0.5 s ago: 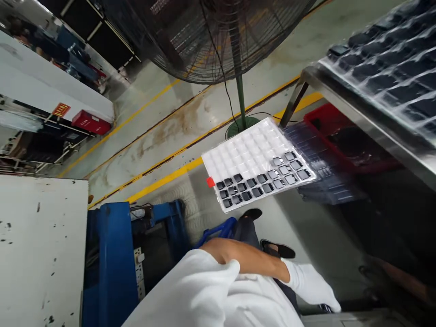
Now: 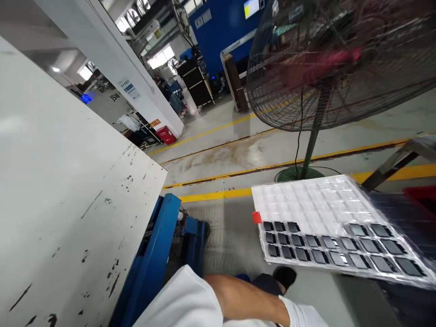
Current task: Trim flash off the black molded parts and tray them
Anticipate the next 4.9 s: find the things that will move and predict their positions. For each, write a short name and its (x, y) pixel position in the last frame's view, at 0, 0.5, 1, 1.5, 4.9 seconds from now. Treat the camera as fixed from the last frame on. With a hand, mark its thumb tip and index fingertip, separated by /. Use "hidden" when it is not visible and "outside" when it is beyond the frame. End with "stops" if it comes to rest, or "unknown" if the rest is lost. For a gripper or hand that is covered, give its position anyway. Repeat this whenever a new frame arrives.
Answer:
orange air blow gun: hidden outside (242, 301) (235, 275) (236, 269)
black molded part: hidden outside (242, 243) (233, 236) (241, 238)
left hand: outside outside (237, 249)/(244, 252) (230, 239)/(233, 241) (238, 236)/(240, 241)

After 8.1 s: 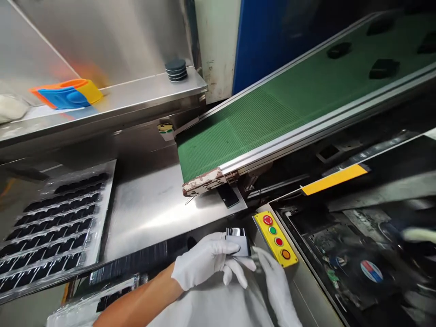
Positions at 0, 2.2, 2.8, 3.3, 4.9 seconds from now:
black molded part: (237, 243) (161, 219) (162, 223) (151, 228) outside
left hand: (239, 247)/(245, 255) (152, 228)/(162, 223) (161, 225)/(164, 243) (154, 231)/(160, 239) outside
right hand: (263, 257)/(258, 257) (156, 228)/(164, 214) (166, 223)/(162, 238) (152, 228)/(148, 238) unknown

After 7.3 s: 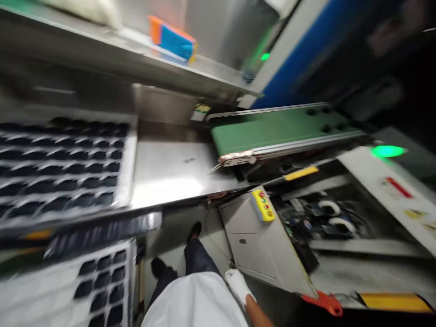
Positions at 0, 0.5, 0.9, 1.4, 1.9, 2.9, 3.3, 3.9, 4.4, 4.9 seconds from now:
black molded part: (311, 112) (311, 112) (311, 112) (311, 112) (312, 116) (215, 169) (215, 171) (205, 179) (198, 189) (193, 182)
black molded part: (326, 128) (326, 128) (326, 128) (326, 128) (325, 125) (228, 167) (231, 166) (220, 171) (215, 178) (214, 169)

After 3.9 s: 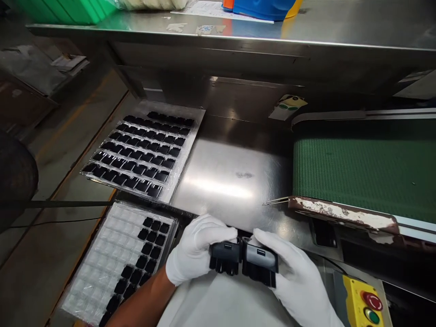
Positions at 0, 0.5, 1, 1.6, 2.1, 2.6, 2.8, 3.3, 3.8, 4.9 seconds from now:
black molded part: (225, 255) (219, 248) (218, 231) (225, 231) (222, 236) (217, 224) (221, 243) (223, 256) (220, 256) (216, 222)
black molded part: (260, 263) (249, 256) (254, 239) (247, 241) (244, 212) stops
trimming knife with cream handle: (277, 201) (277, 201) (277, 201) (277, 201) (277, 201) (270, 215) (266, 224) (238, 265) (230, 262) (259, 209)
left hand: (231, 248)/(240, 237) (225, 257)/(234, 248) (225, 245)/(226, 239) (228, 231)/(231, 236) (216, 222)/(225, 225) (230, 243)/(227, 214) (238, 271)/(237, 237) (237, 292)/(241, 258) (235, 293)/(233, 260) (221, 219)/(223, 215)
right hand: (256, 256)/(248, 233) (250, 263)/(242, 244) (252, 244)/(249, 235) (250, 239)/(241, 240) (251, 216)/(247, 211) unknown

